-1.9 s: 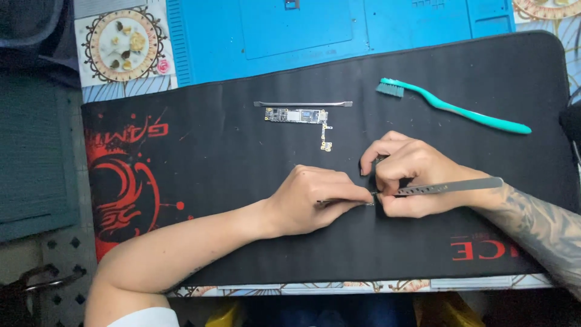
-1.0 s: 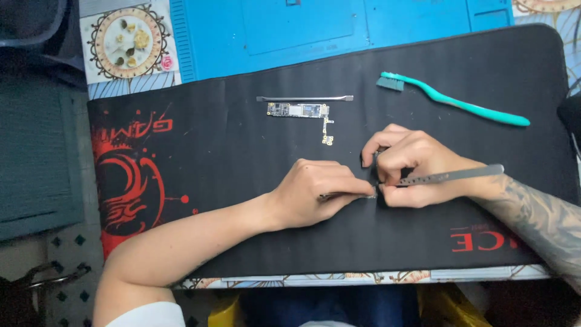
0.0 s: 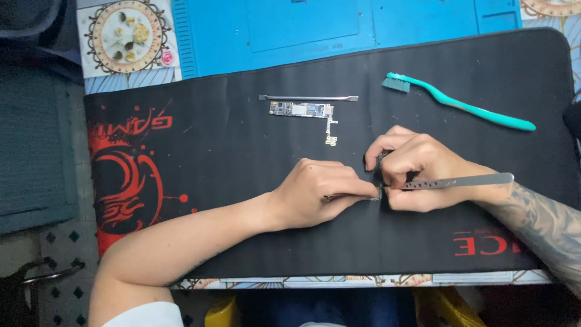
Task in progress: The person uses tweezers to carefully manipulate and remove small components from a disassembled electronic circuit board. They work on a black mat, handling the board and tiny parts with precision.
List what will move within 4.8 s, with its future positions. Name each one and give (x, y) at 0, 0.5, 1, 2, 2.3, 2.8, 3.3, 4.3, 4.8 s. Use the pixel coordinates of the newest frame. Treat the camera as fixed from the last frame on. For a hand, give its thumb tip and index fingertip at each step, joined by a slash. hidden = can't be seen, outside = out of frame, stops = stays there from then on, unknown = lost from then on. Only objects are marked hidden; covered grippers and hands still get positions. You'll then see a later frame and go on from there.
silver perforated tweezers: (448, 183) (446, 185) (444, 197) stops
right hand: (385, 190)/(401, 195) (385, 189)/(402, 195) (383, 200)/(403, 208) (384, 198)/(404, 206) (384, 201)/(403, 209) (382, 199)/(400, 209) (382, 201)/(402, 211) (378, 200)/(398, 207) (376, 201)/(401, 208)

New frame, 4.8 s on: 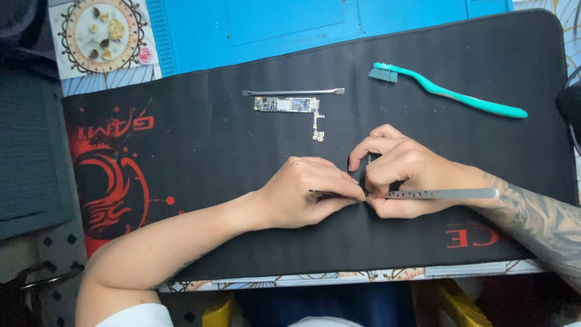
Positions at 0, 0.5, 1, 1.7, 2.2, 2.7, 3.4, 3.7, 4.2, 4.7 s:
silver perforated tweezers: (433, 194) (431, 197) (434, 199) (432, 197) (431, 197) (430, 197) (430, 196) (433, 185) (420, 180) (425, 175)
right hand: (363, 197)/(388, 204) (363, 198)/(384, 208) (364, 197)/(388, 207) (361, 196)/(384, 204) (359, 195)/(386, 203) (359, 198)/(385, 206) (358, 197)/(383, 204) (360, 197)/(382, 203) (369, 196)/(385, 198) (368, 191)/(399, 190)

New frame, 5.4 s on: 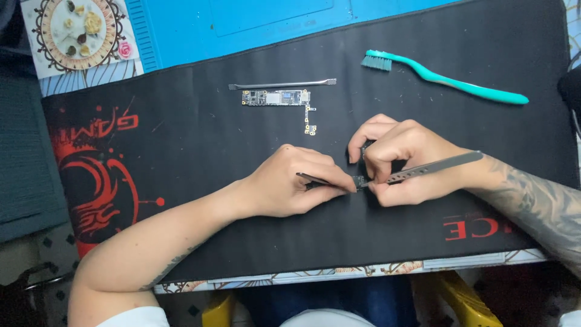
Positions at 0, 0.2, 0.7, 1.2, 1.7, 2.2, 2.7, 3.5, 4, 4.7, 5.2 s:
thin black tweezers: (322, 182) (322, 182) (322, 181) (322, 181) (322, 181) (323, 181) (323, 182) (323, 182) (322, 182) (322, 182) (299, 175)
left hand: (345, 189)/(351, 191) (344, 189)/(350, 192) (345, 188)/(351, 191) (344, 189)/(352, 191) (343, 189)/(351, 194) (343, 189)/(351, 194) (344, 189)/(350, 194) (343, 189)/(351, 191) (344, 188)/(352, 193) (344, 189)/(351, 194) (328, 183)/(341, 183)
right hand: (369, 184)/(395, 185) (374, 183)/(402, 181) (371, 186)/(397, 185) (377, 184)/(404, 180) (369, 186)/(395, 186) (377, 185)/(405, 181) (370, 189)/(396, 189) (375, 185)/(402, 183) (366, 191)/(393, 190) (364, 191)/(392, 192) (364, 172)/(370, 171)

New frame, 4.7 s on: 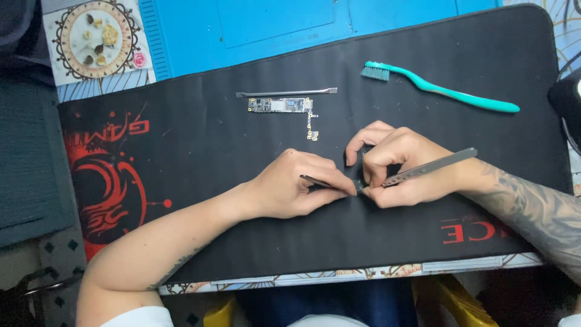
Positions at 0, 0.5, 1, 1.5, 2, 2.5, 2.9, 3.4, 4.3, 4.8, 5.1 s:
silver perforated tweezers: (419, 171) (420, 164) (405, 187) (405, 194) (408, 193) stops
thin black tweezers: (324, 183) (303, 176) (311, 179) (313, 184) stops
left hand: (345, 191)/(351, 195) (330, 184)/(342, 183) (332, 186)/(342, 190) stops
right hand: (364, 193)/(391, 193) (364, 174)/(369, 174) (347, 193)/(363, 197) (345, 199)/(366, 205) (350, 195)/(368, 204) (353, 191)/(370, 199) stops

